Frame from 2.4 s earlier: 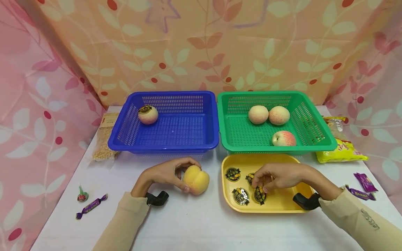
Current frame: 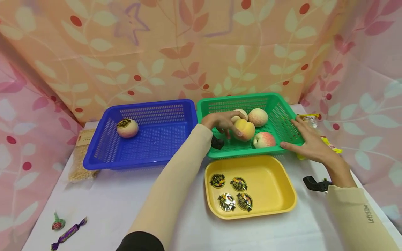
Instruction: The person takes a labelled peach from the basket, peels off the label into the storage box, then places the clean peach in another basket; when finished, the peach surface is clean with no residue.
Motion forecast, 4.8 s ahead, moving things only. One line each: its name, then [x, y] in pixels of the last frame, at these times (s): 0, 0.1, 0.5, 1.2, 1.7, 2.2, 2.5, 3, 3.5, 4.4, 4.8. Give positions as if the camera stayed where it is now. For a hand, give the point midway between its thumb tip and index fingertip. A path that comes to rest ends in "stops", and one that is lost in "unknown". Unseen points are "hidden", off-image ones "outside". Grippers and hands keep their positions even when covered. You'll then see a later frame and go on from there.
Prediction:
left hand: [244, 128] [245, 128] [245, 127] [224, 120] [173, 131] [124, 137] [108, 141] [98, 147] stops

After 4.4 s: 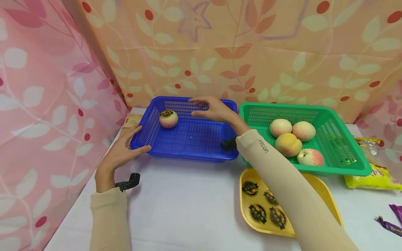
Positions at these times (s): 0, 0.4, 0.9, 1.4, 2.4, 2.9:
pale cream and pink peach: [168, 119] [168, 119] [168, 119] [169, 119] [168, 123] [172, 110]
round black and gold label: [166, 113] [166, 113] [166, 113] [167, 114] [167, 118] [172, 105]
right hand: [189, 108] [180, 110] [174, 112] [168, 116] [166, 120] [171, 108]

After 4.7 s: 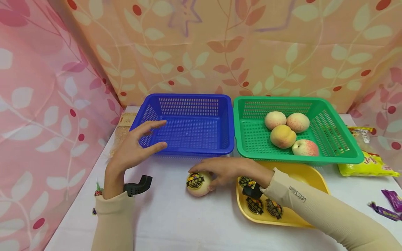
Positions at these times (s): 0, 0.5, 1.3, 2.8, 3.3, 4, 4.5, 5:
pale cream and pink peach: [199, 183] [180, 183] [183, 186] [205, 186] stops
round black and gold label: [195, 181] hidden hidden [206, 183] [211, 186] [270, 188] [288, 191] [291, 190]
left hand: [164, 134] [185, 168] [178, 183] [205, 187] stops
right hand: [199, 181] [205, 177] [213, 179] [201, 182] [205, 183] [265, 183] [284, 187] [289, 188]

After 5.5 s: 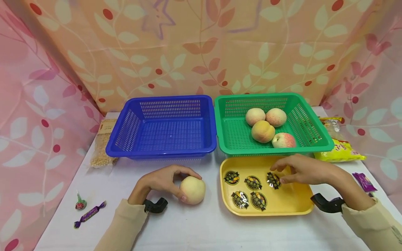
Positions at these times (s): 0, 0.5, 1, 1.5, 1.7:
pale cream and pink peach: [192, 190] [211, 165] [238, 118] [243, 119] [243, 120]
left hand: [193, 191] [210, 166] [236, 118] [243, 119] [243, 120]
right hand: [275, 179] [295, 148] [312, 133] [313, 135] unknown

